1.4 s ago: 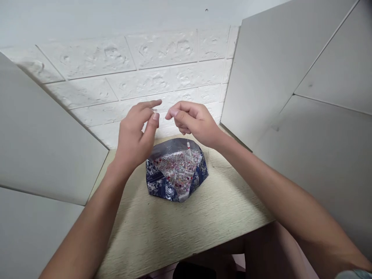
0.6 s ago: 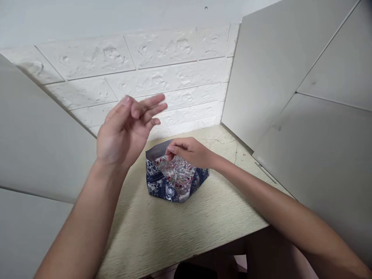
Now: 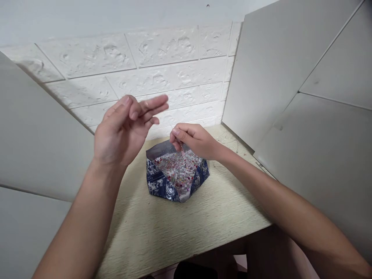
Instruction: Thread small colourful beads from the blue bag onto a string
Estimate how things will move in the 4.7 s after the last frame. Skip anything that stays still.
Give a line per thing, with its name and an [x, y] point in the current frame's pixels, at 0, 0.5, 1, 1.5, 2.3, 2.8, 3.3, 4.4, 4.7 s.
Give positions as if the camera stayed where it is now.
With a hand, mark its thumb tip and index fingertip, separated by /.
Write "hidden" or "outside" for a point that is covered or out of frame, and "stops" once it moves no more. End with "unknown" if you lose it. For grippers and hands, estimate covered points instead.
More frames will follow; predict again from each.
thin string with small colourful beads: [173, 143] [157, 141] [154, 133] [160, 152] [171, 154] [186, 130] [176, 101] [175, 146] [172, 147]
left hand: [133, 95]/[134, 123] [53, 73]/[73, 113] [60, 75]/[94, 112] [78, 74]/[105, 120] [159, 107]/[159, 130] [100, 88]/[115, 115] [90, 84]/[104, 111] [176, 129]/[174, 145] [161, 142]/[163, 154]
right hand: [172, 129]/[173, 142] [175, 160]/[186, 164] [158, 94]/[158, 116] [179, 149]/[174, 154] [178, 147]/[176, 158] [165, 80]/[174, 103] outside/[152, 6] [183, 154]/[178, 153] [182, 152]/[189, 159]

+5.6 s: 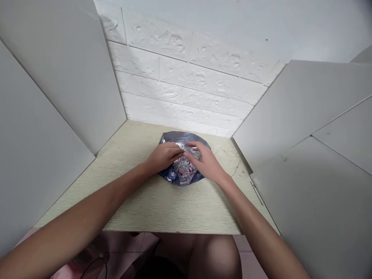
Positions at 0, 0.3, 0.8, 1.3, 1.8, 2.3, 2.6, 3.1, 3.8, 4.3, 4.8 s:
thin string with small colourful beads: [184, 150] [183, 152] [184, 153] [184, 152] [185, 153] [187, 148] [188, 148] [186, 149] [187, 152] [189, 161] [187, 165]
left hand: [184, 154]/[185, 156] [184, 155]/[184, 157] [184, 156]/[185, 157] [181, 154]/[177, 157] [174, 153]/[170, 152] [181, 150]/[184, 151] [183, 152]/[185, 150] [184, 153]/[184, 151] [182, 156]/[185, 157] [184, 169]/[186, 170] [187, 169]/[187, 169]
right hand: [189, 155]/[186, 145] [184, 155]/[181, 152] [186, 156]/[183, 153] [188, 153]/[186, 154] [189, 154]/[188, 157] [191, 151]/[189, 150] [191, 152]/[190, 153] [189, 154]/[186, 153] [191, 154]/[190, 155] [194, 163]/[192, 164] [192, 166]/[191, 168]

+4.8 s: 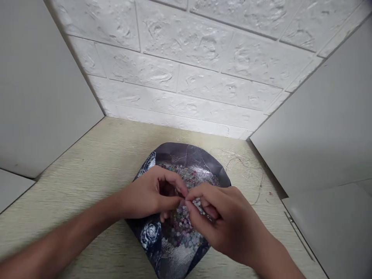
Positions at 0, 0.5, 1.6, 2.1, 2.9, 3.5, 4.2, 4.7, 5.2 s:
thin string with small colourful beads: [185, 199] [188, 196] [186, 193] [187, 194] [187, 190] [187, 178] [161, 172] [185, 174] [185, 182]
left hand: [186, 207]/[186, 206] [184, 200]/[185, 195] [188, 199]/[188, 198] [189, 201]/[188, 198] [188, 197]/[190, 185] [180, 170]/[177, 174] [124, 138]/[127, 134] [178, 184]/[186, 182] [179, 185]/[181, 184]
right hand: [195, 205]/[192, 209] [197, 198]/[196, 199] [191, 196]/[192, 202] [192, 198]/[198, 208] [191, 194]/[196, 204] [196, 185]/[196, 186] [199, 193]/[205, 198] [196, 203]/[186, 167] [192, 188]/[184, 188]

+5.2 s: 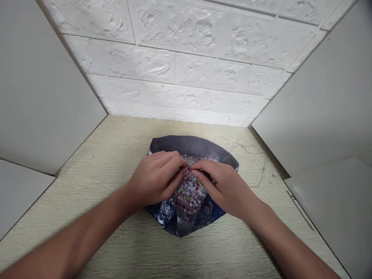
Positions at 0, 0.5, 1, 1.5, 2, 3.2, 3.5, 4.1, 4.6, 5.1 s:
thin string with small colourful beads: [189, 168] [192, 166] [193, 165] [195, 160] [196, 163] [197, 166] [197, 166] [197, 167] [195, 168] [197, 165]
left hand: [184, 171]/[186, 170] [170, 163]/[171, 165] [177, 166]/[176, 167] [190, 164]/[191, 162] [193, 166]/[193, 161] [193, 171]/[193, 165] [193, 172]/[193, 166] [194, 173]/[194, 167] [195, 172]/[195, 171] [193, 170]/[193, 168]
right hand: [196, 173]/[190, 174] [200, 172]/[199, 175] [201, 171]/[201, 176] [203, 165]/[200, 166] [203, 168]/[198, 166] [205, 170]/[204, 172] [205, 171]/[204, 173] [204, 171]/[204, 174] [200, 171]/[197, 172] [205, 170]/[203, 172]

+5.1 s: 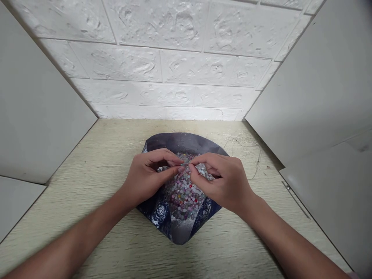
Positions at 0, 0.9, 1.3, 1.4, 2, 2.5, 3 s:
left hand: [183, 169]/[183, 167] [183, 170]/[183, 168] [183, 170]/[184, 168] [183, 170]/[184, 169] [183, 171]/[184, 169] [183, 172]/[187, 167] [169, 153]/[166, 159]
right hand: [194, 168]/[193, 170] [195, 169]/[194, 172] [194, 170]/[193, 172] [193, 170]/[193, 172] [193, 172]/[192, 174] [186, 173]/[189, 177] [195, 165]/[193, 166]

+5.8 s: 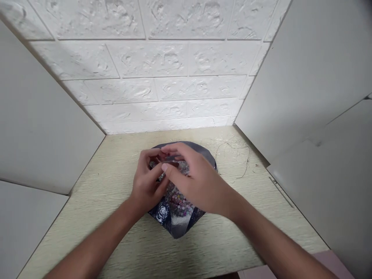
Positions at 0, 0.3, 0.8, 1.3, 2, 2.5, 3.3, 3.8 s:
thin string with small colourful beads: [164, 160] [173, 163] [170, 156] [180, 166] [167, 163] [175, 162] [179, 167] [183, 164]
right hand: [166, 166]/[159, 156] [168, 168]/[171, 173] [187, 155]/[184, 161] [178, 176]/[172, 157] [192, 164]/[193, 162] [192, 164]/[185, 150] [185, 170]/[184, 172] [189, 168]/[187, 167]

